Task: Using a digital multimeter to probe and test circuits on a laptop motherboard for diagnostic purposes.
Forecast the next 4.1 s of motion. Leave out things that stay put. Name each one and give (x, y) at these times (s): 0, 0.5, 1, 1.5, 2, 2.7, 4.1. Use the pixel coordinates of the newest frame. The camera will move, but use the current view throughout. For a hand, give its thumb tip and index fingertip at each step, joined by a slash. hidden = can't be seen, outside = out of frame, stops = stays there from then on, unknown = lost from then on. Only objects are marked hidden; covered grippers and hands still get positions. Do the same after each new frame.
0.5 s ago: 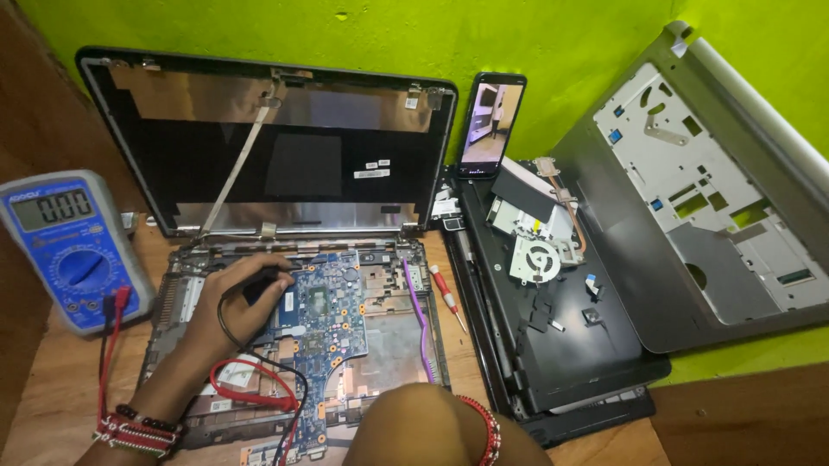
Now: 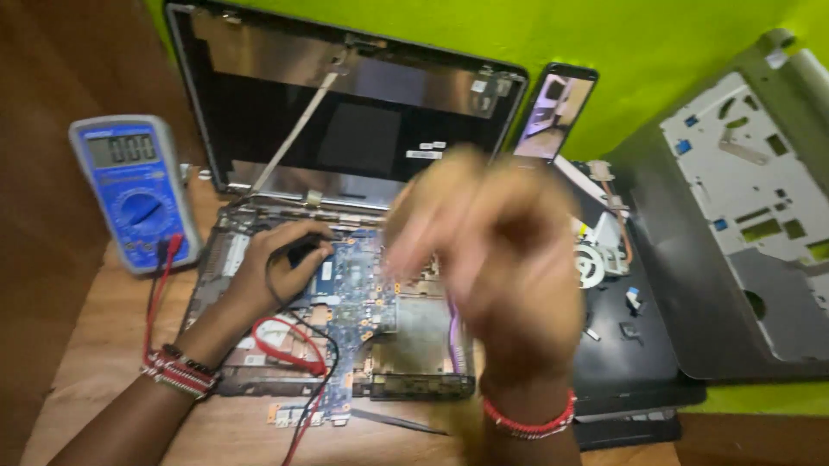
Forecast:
right hand: (451, 254)/(452, 240) (536, 133)/(591, 120) (511, 130)/(567, 133) (505, 130)/(562, 130) (450, 143)/(451, 110) (332, 433)/(361, 404) (384, 425)/(398, 420)

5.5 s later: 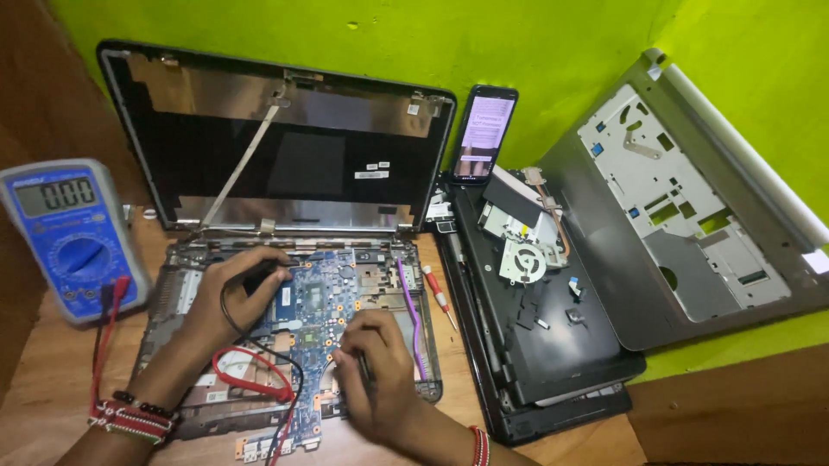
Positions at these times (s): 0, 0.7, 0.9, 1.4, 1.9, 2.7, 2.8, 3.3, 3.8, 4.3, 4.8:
black tweezers: (364, 368) (383, 340) (376, 340) (377, 326) (370, 323) (354, 316) stops
right hand: (341, 351)/(343, 354) (363, 326)/(360, 326) (355, 322)/(358, 322) (356, 316)/(360, 311) (353, 317)/(351, 313) (345, 318)/(335, 311) (346, 318)/(334, 310) (347, 318)/(332, 309) (349, 317)/(335, 308) stops

